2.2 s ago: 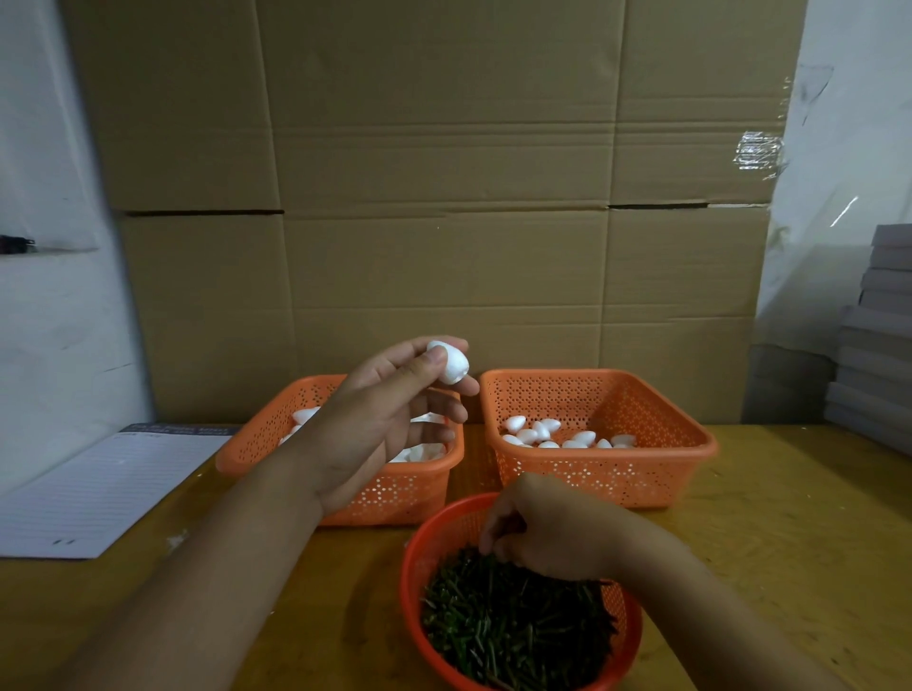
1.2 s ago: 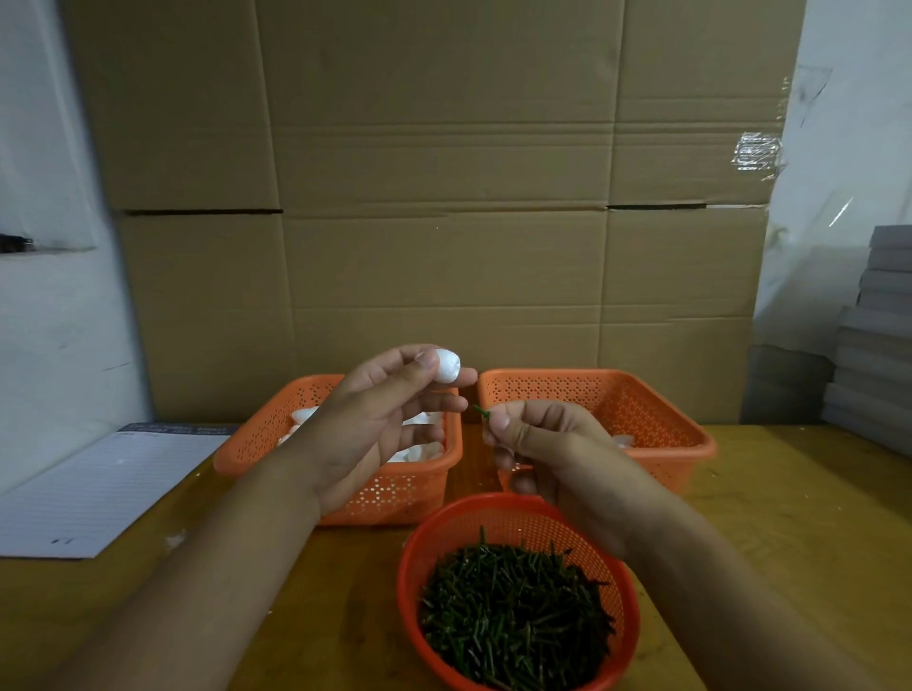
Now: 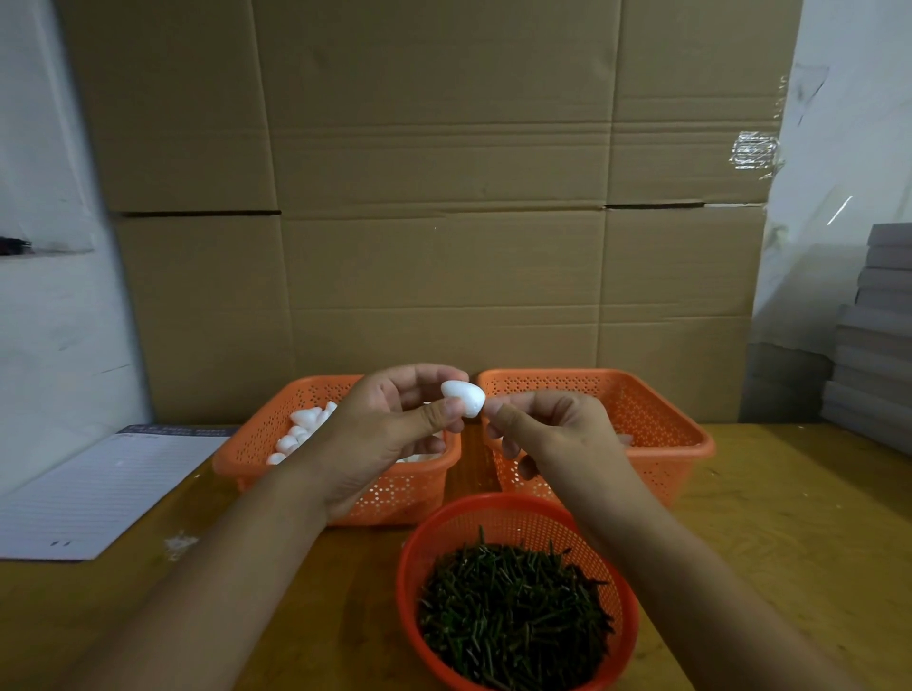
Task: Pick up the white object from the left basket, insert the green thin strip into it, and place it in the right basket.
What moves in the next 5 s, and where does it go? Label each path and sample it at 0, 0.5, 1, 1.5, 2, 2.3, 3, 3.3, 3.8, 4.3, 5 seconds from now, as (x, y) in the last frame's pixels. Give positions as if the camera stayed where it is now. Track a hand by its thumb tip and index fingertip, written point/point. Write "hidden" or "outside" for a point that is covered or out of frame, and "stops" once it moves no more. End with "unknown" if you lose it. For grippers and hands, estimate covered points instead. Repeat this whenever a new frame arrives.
white foam egg: (463, 398) (458, 387) (463, 392) (466, 389) (456, 387) (457, 393) (455, 395) (461, 390) (471, 383) (476, 380) (478, 381)
left hand: (470, 402)/(476, 378) (460, 393)/(468, 371) (466, 400)/(472, 374) (473, 400)/(473, 368) (472, 399)/(465, 369) (475, 408)/(470, 379) (473, 405)/(469, 382) (471, 396)/(458, 361) (470, 396)/(468, 368) (484, 398)/(474, 365) (480, 393)/(484, 370)
right hand: (488, 399)/(480, 423) (489, 402)/(480, 412) (493, 396)/(483, 428) (488, 399)/(480, 420) (485, 400)/(478, 406) (485, 402)/(478, 428) (477, 408)/(472, 425) (470, 416)/(463, 429) (474, 417)/(466, 429) (472, 407)/(471, 423) (472, 408)/(470, 426)

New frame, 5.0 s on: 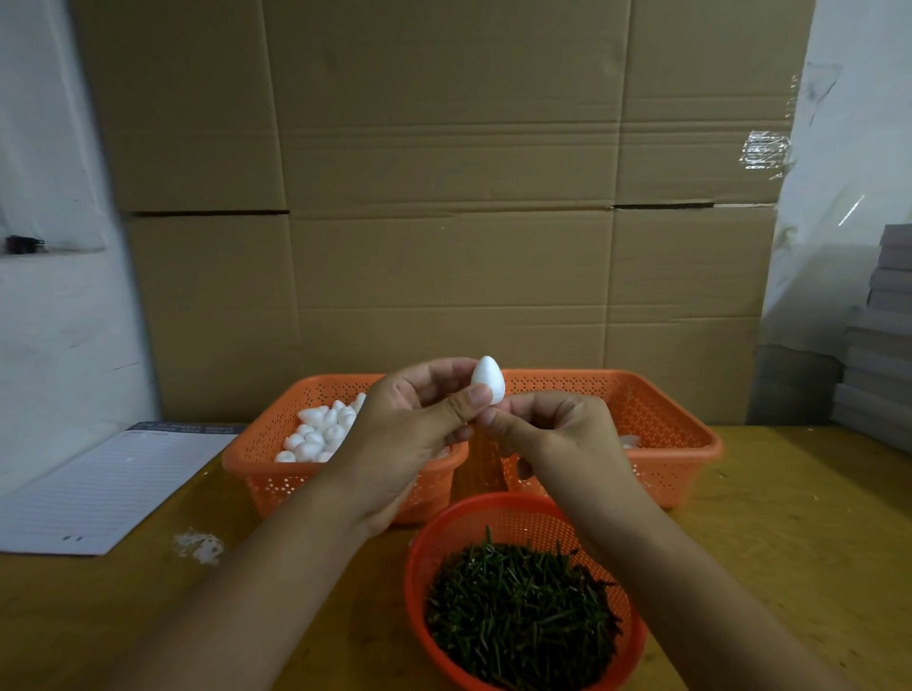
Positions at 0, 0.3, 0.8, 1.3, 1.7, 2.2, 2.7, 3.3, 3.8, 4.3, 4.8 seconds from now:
white foam egg: (487, 380) (485, 384) (493, 374) (489, 379) (488, 377) (482, 377) (476, 375) (576, 390) hidden hidden hidden
thin green stem: hidden hidden hidden hidden hidden (487, 403) (485, 400) (589, 401) hidden hidden hidden
left hand: (489, 393)/(493, 370) (493, 393)/(494, 372) (471, 380)/(491, 366) (477, 383)/(494, 370) (479, 384)/(491, 371) (472, 380)/(495, 371) (474, 388)/(482, 367) (377, 391)/(384, 407) (375, 416)/(359, 461) (408, 440)/(399, 466) (421, 440)/(409, 409)
right hand: (481, 408)/(479, 425) (481, 411)/(479, 426) (493, 404)/(478, 427) (489, 411)/(474, 437) (486, 408)/(475, 431) (491, 410)/(475, 429) (491, 408)/(476, 418) (589, 405)/(582, 422) (573, 426)/(564, 427) (461, 512)/(448, 519) (465, 488)/(452, 496)

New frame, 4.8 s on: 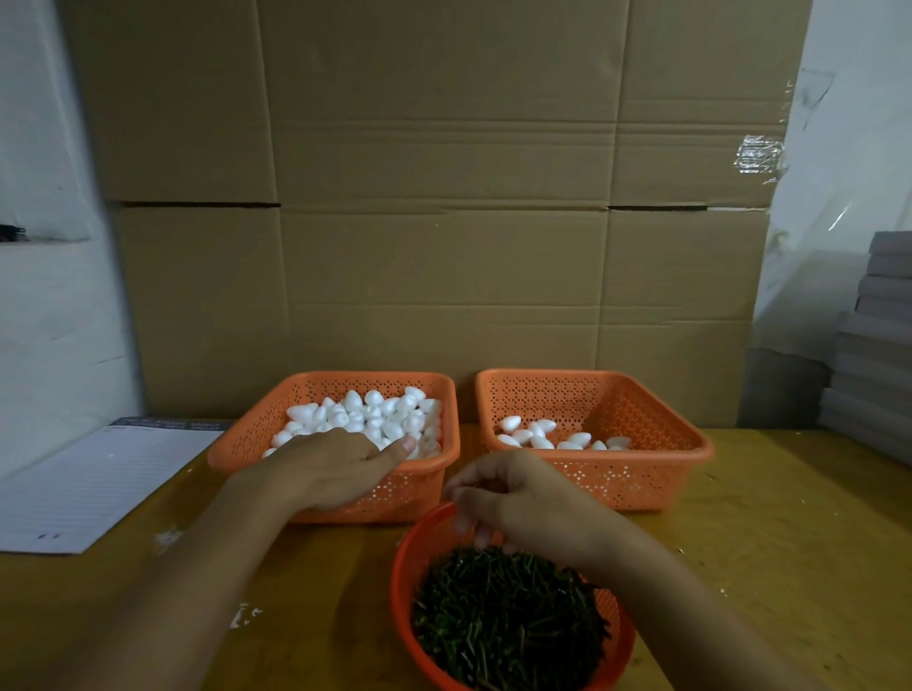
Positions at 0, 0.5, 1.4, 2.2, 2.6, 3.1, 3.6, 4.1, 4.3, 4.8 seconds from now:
white foam egg: hidden hidden hidden hidden (416, 385) (449, 390) (459, 376) (451, 359) (451, 360) (443, 361)
left hand: (410, 440)/(399, 407) (411, 442)/(393, 403) (410, 443)/(391, 410) (393, 431)/(380, 457) (416, 408)/(424, 367) (458, 426)/(456, 373) (470, 399)/(471, 346) (436, 342)/(474, 343) (437, 340)/(479, 345) (439, 367)/(472, 330)

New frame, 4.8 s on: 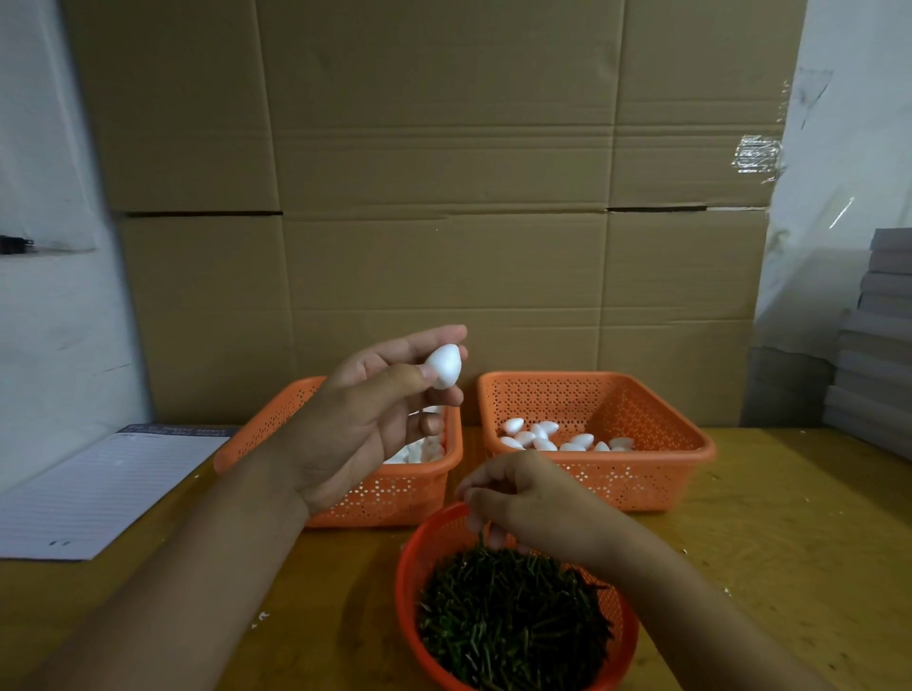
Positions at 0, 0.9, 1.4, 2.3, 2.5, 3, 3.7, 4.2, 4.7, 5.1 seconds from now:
white foam egg: (443, 366) (433, 359) (443, 383) (444, 372) (445, 373) (436, 363) (434, 373) (442, 381) (451, 389) (458, 395)
left hand: (439, 372)/(471, 335) (425, 336)/(467, 354) (461, 406)/(473, 350) (449, 389)/(462, 338) (450, 395)/(459, 342) (438, 365)/(439, 337) (434, 383)/(431, 352) (442, 395)/(437, 358) (464, 413)/(451, 370) (472, 418)/(459, 378)
right hand: (465, 487)/(454, 495) (465, 491)/(454, 500) (460, 585)/(444, 557) (476, 549)/(466, 553) (470, 539)/(459, 546) (467, 464)/(447, 466) (477, 426)/(462, 411) (479, 408)/(477, 405) (479, 410)/(478, 406) (476, 412)/(482, 394)

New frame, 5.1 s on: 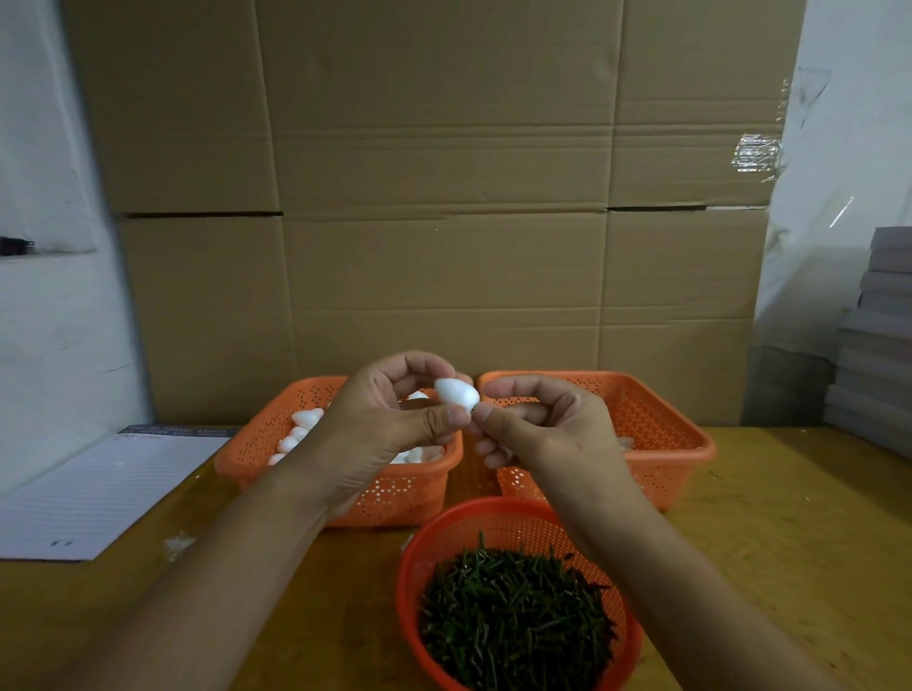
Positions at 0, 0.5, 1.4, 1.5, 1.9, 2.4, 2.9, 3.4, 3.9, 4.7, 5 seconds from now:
white foam egg: (457, 395) (447, 382) (459, 380) (468, 374) (465, 381) (467, 378) (478, 381) (474, 381) (478, 379) (476, 380) (534, 392)
thin green stem: (473, 412) (470, 400) (475, 401) (482, 397) (481, 402) (483, 399) hidden hidden hidden hidden (535, 406)
left hand: (471, 418)/(458, 378) (463, 404)/(450, 359) (471, 401)/(460, 351) (472, 390)/(454, 340) (462, 381)/(465, 365) (456, 385)/(460, 363) (477, 390)/(476, 372) (476, 398)/(477, 376) (463, 380)/(484, 366) (479, 397)/(473, 374) (395, 372)/(411, 371)
right hand: (476, 411)/(481, 394) (485, 399)/(474, 408) (484, 402)/(469, 420) (489, 399)/(474, 412) (483, 407)/(474, 415) (488, 402)/(476, 412) (462, 415)/(450, 428) (471, 411)/(459, 427) (478, 415)/(462, 425) (476, 407)/(466, 422) (527, 411)/(514, 419)

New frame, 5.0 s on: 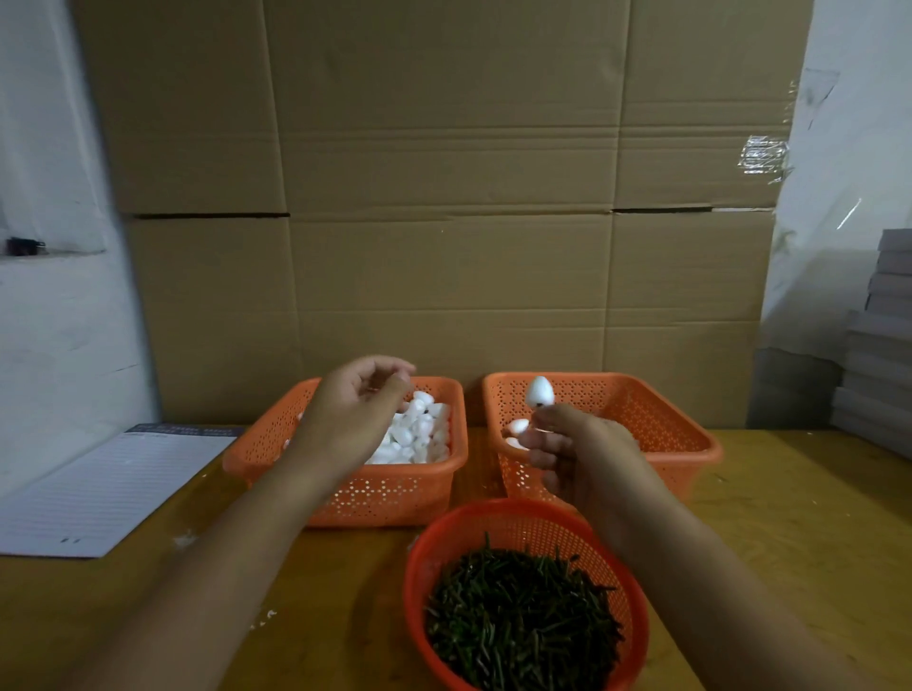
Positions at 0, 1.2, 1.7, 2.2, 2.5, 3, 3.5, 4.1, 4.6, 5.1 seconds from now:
left hand: (402, 372)/(417, 371) (393, 446)/(387, 467) (415, 440)/(392, 406) (420, 439)/(401, 399) (422, 439)/(400, 399) (420, 442)/(402, 400) (419, 443)/(404, 412) (419, 444)/(402, 445) (413, 445)/(370, 479) (409, 405)/(416, 407)
right hand: (533, 412)/(520, 420) (505, 450)/(486, 449) (508, 453)/(489, 450) (514, 447)/(493, 445) stops

